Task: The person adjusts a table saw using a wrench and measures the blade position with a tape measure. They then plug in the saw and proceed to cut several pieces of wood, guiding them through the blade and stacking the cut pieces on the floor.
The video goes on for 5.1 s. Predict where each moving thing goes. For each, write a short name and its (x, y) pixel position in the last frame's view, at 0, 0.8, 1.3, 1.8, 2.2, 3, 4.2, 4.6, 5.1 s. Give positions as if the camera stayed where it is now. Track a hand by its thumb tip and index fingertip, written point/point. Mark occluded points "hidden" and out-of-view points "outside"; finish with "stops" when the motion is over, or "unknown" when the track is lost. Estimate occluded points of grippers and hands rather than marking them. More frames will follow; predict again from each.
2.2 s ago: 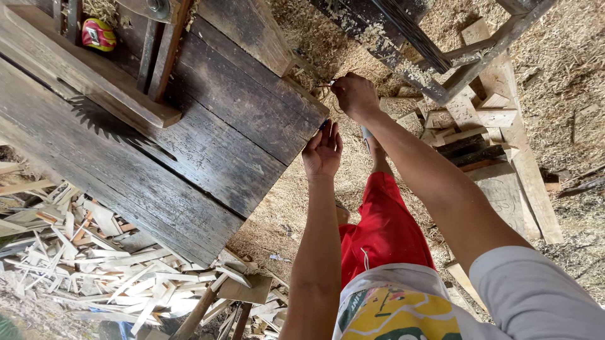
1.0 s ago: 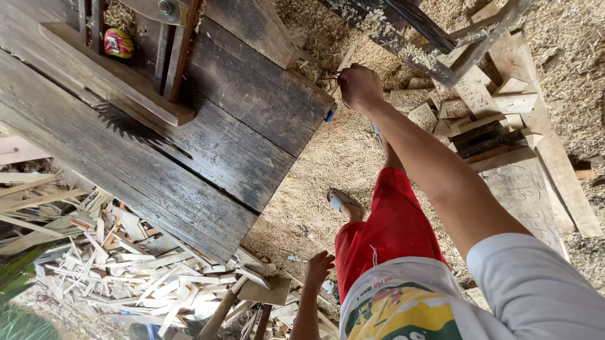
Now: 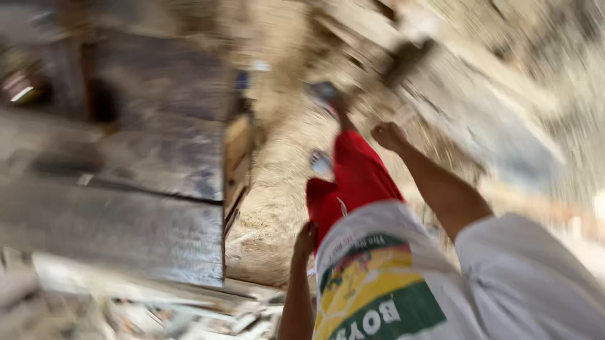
grey plank with handwritten numbers: (482, 127) (482, 127) (461, 135) (446, 139) (440, 161) (439, 185) (385, 212) (338, 250) (350, 254)
left hand: (318, 219)/(317, 217) (431, 173)/(411, 155) (516, 120)/(522, 91) (475, 131)/(447, 137) (456, 135)/(431, 136) (396, 213)/(398, 198) (308, 267)/(317, 248) (365, 299)/(374, 280) (368, 299)/(382, 297)
right hand: (357, 131)/(363, 134) (522, 184)/(492, 189) (543, 164)/(489, 157) (582, 169)/(569, 179) (565, 192)/(553, 201) outside (468, 234)/(468, 217) (378, 300)/(378, 291) (414, 202)/(417, 196)

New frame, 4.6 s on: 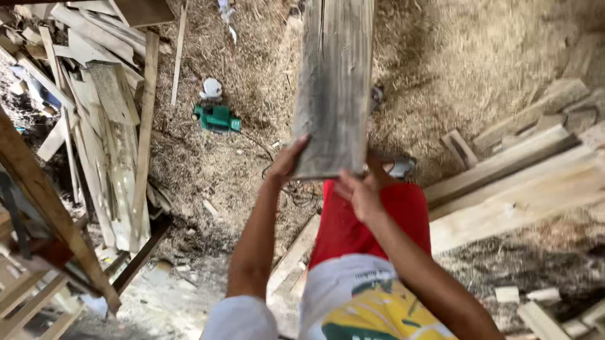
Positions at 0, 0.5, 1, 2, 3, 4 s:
grey plank with handwritten numbers: (336, 80) (301, 91) (335, 23) (335, 23) (335, 23) hidden
pale plank with cracked blue-grey face: (520, 200) (520, 200) (520, 200) (482, 184) (378, 97) outside
left hand: (305, 137)/(316, 142) (265, 128)/(255, 142) (408, 174)/(399, 171) (448, 233)/(430, 212) (375, 159)/(354, 136) (352, 191)/(347, 190)
right hand: (339, 167)/(342, 162) (471, 201)/(465, 199) (429, 261)/(417, 261) (450, 229)/(439, 229) (384, 98)/(358, 114) (457, 201)/(449, 204)

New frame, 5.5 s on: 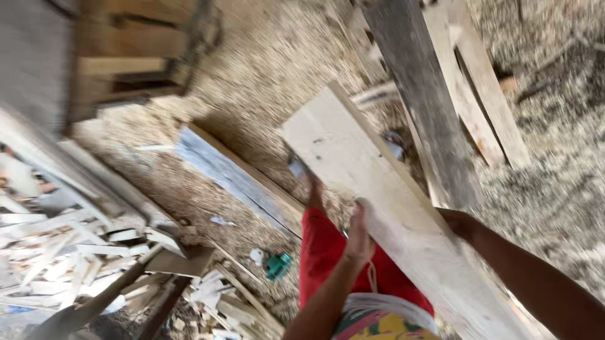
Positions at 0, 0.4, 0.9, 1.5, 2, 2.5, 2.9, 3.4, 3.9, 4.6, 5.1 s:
pale cream plank: (402, 212) (338, 140) (181, 38) (158, 9) outside outside outside outside outside outside outside
left hand: (359, 202)/(373, 198) (244, 134)/(268, 114) (118, 7)/(106, 17) outside outside outside outside outside outside outside outside
right hand: (406, 213)/(408, 216) (447, 181)/(455, 181) (247, 54)/(283, 85) (221, 24)/(262, 59) (200, 7)/(244, 47) outside/(201, 15) (193, 20)/(241, 19) (179, 1)/(238, 9) outside (146, 32)/outside (179, 11)/outside

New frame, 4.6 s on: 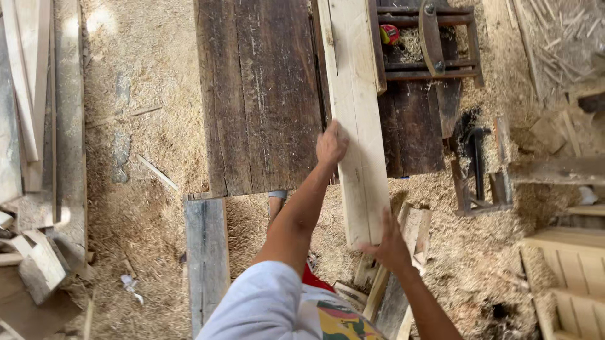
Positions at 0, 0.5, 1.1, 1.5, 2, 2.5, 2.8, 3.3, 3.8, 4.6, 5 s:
pale cream plank: (357, 118) (356, 112) (354, 103) (350, 77) (351, 88) (350, 79) (349, 72) (351, 73) (352, 70) (351, 55) (351, 39)
left hand: (347, 142)/(334, 121) (350, 150)/(335, 128) (344, 128)/(333, 104) (350, 211)/(343, 168) (344, 179)/(340, 144) (341, 157)/(337, 122) (338, 146)/(336, 110) (338, 138)/(335, 110) (338, 125)/(334, 95) (335, 100)/(333, 68) (334, 82)/(329, 47)
right hand: (362, 242)/(388, 208) (369, 234)/(371, 200) (373, 203)/(368, 172) (375, 185)/(366, 157) (366, 170)/(362, 139) (360, 150)/(359, 117) (359, 137)/(358, 105) (361, 131)/(357, 102) (360, 113)/(354, 85) (356, 88)/(351, 58) (355, 76)/(351, 47)

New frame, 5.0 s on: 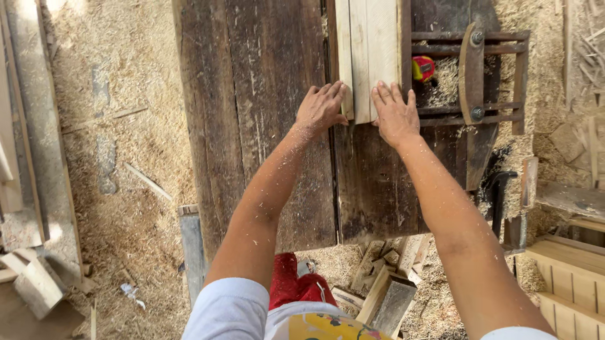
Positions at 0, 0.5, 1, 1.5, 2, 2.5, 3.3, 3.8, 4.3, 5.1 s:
pale cream plank: (371, 57) (372, 27) outside outside (295, 36) (307, 197) (193, 273) (156, 217) stops
dark weathered plank: (394, 307) (394, 307) (394, 307) (394, 307) (394, 307) (394, 307) (394, 307) (394, 307) (394, 307) outside
left hand: (348, 124)/(346, 81) (264, 91)/(246, 76) (251, 126)/(234, 105) (251, 121)/(234, 98) (224, 120)/(232, 108) (301, 314)/(291, 273) outside/(189, 335) outside (278, 334)/(275, 332) outside/(387, 333)
right hand: (373, 120)/(372, 84) (374, 80)/(373, 42) outside outside (263, 141)/(264, 116) outside/(342, 315) outside outside/(304, 336) outside outside

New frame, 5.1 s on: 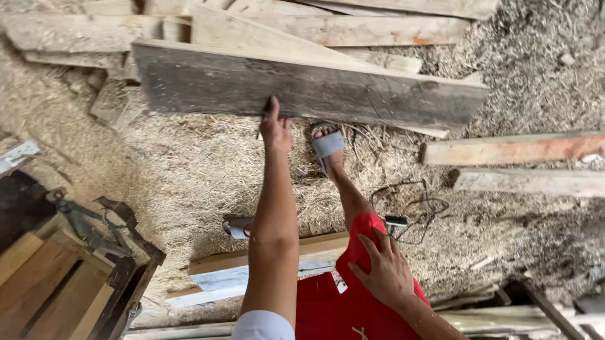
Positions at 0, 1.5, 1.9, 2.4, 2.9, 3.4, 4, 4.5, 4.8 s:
dark weathered plank: (307, 87) outside outside outside outside outside outside outside outside
left hand: (273, 79)/(273, 81) outside outside outside outside outside outside outside outside
right hand: (352, 266)/(363, 231) (423, 281)/(395, 222) outside/(262, 260) outside outside outside/(100, 334) outside/(102, 315) outside/(78, 319) outside/(53, 324)

